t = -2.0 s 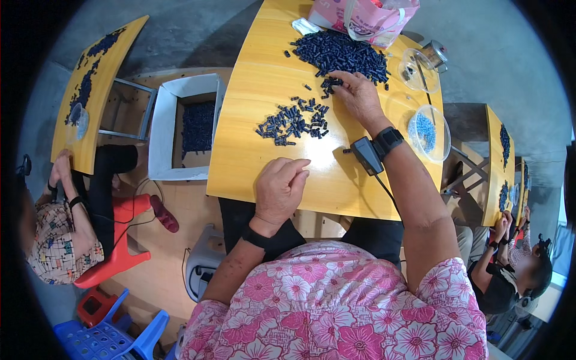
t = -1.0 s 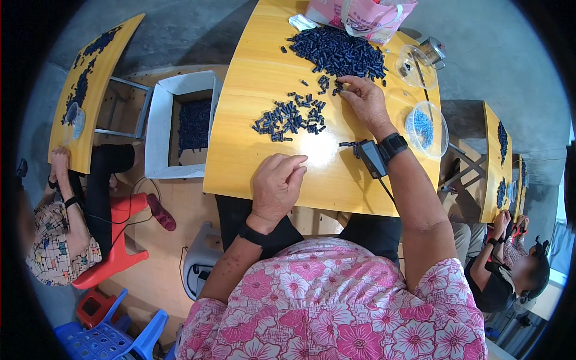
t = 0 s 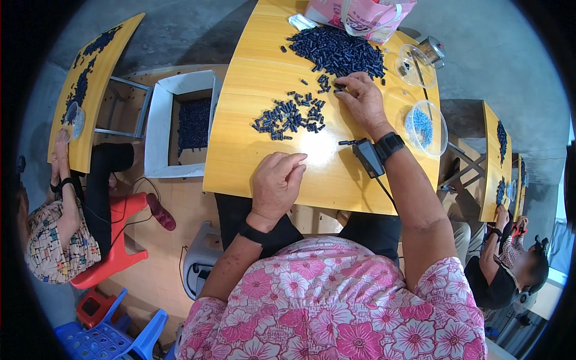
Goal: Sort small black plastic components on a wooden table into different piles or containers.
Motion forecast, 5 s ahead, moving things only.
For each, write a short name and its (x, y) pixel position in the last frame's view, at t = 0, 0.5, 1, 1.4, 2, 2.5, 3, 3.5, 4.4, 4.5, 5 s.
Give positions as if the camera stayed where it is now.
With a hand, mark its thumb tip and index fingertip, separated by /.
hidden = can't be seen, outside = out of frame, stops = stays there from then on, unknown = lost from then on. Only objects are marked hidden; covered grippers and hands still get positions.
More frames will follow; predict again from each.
small bunch of black plastic parts: (340, 86) (346, 114) (348, 137) (348, 137) (348, 137) hidden hidden hidden hidden hidden hidden
right hand: (340, 95)/(338, 86) (345, 119)/(343, 113) (347, 126)/(342, 115) (334, 91)/(331, 76) (334, 95)/(327, 88) (324, 84)/(319, 80) (323, 82)/(321, 78) (321, 80)/(318, 80) (353, 114)/(350, 108) (357, 106)/(351, 98) (338, 97)/(327, 86)

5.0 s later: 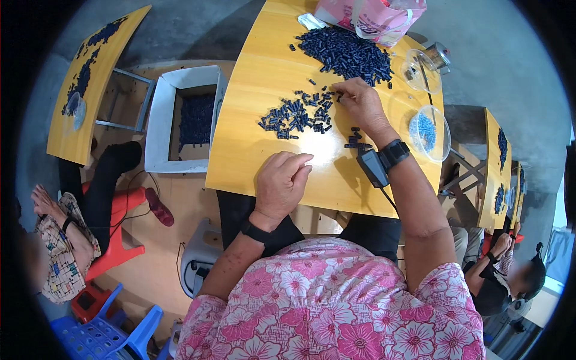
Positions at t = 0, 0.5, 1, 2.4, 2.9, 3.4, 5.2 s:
left hand: (304, 168)/(308, 159) (305, 169)/(308, 158) (304, 168)/(308, 159) (266, 136)/(263, 113) unknown
right hand: (344, 98)/(334, 87) (329, 95)/(316, 82) (320, 102)/(304, 91) (366, 80)/(361, 69) (361, 108)/(354, 99) (351, 104)/(347, 97) (340, 132)/(331, 113)

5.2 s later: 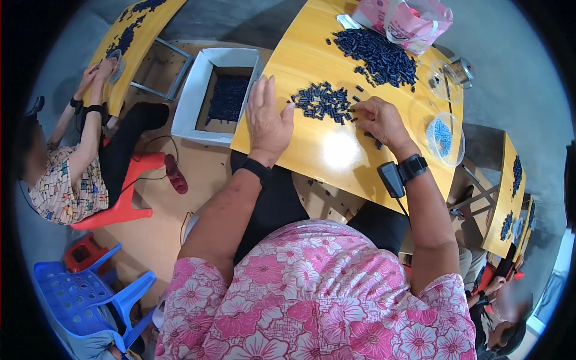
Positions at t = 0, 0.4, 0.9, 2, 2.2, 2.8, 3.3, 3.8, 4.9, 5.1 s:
left hand: (286, 105)/(274, 79) (295, 109)/(295, 84) (293, 107)/(292, 84) unknown
right hand: (361, 124)/(355, 106) (355, 119)/(350, 107) (360, 102)/(354, 90) (385, 93)/(381, 79) (384, 93)/(378, 82) (383, 86)/(379, 77) (375, 84)/(371, 76) (369, 87)/(365, 80) (363, 80)/(351, 65) (363, 80)/(350, 68)

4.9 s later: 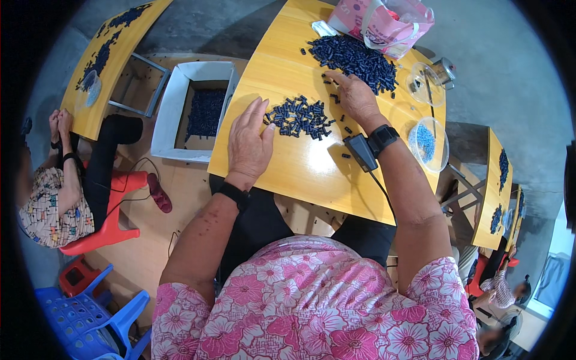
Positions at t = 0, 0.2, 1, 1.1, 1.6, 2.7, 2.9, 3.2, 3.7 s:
right hand: (342, 89)/(329, 74) (341, 89)/(327, 77) (340, 96)/(332, 89) (346, 95)/(338, 86) (335, 106)/(323, 95) (333, 100)/(320, 92) (350, 103)/(340, 93) (347, 122)/(339, 108) (350, 127)/(346, 120)

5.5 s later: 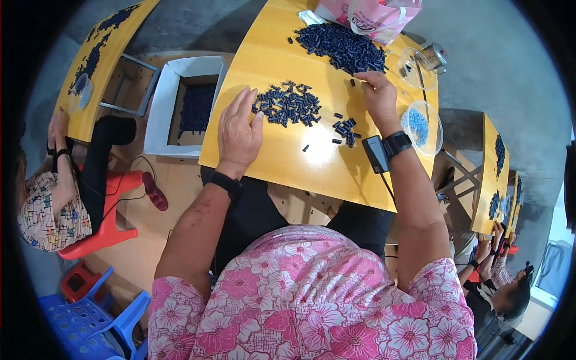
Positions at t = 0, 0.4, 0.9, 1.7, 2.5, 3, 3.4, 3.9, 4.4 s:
black plastic cylinder: (352, 83) (352, 83) (344, 100) hidden hidden hidden hidden hidden hidden
right hand: (367, 83)/(358, 74) (360, 93)/(356, 87) (345, 106)/(340, 99) (374, 104)/(369, 98) (374, 91)/(369, 84) (379, 91)/(379, 82) (363, 115)/(358, 107) (331, 135)/(332, 120) (334, 141)/(333, 128)

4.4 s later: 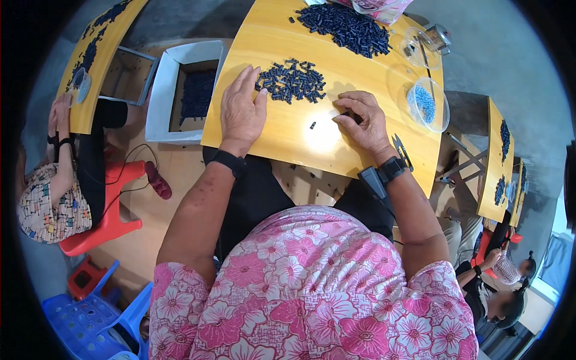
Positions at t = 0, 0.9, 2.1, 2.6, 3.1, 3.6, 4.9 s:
black plastic cylinder: hidden hidden hidden (363, 73) (364, 81) (366, 104) (366, 104)
right hand: (341, 119)/(340, 106) (318, 112)/(319, 108) (361, 61)/(352, 42) (384, 72)/(379, 58) (368, 84)/(367, 78) (372, 92)/(366, 86) (366, 69)/(359, 59)

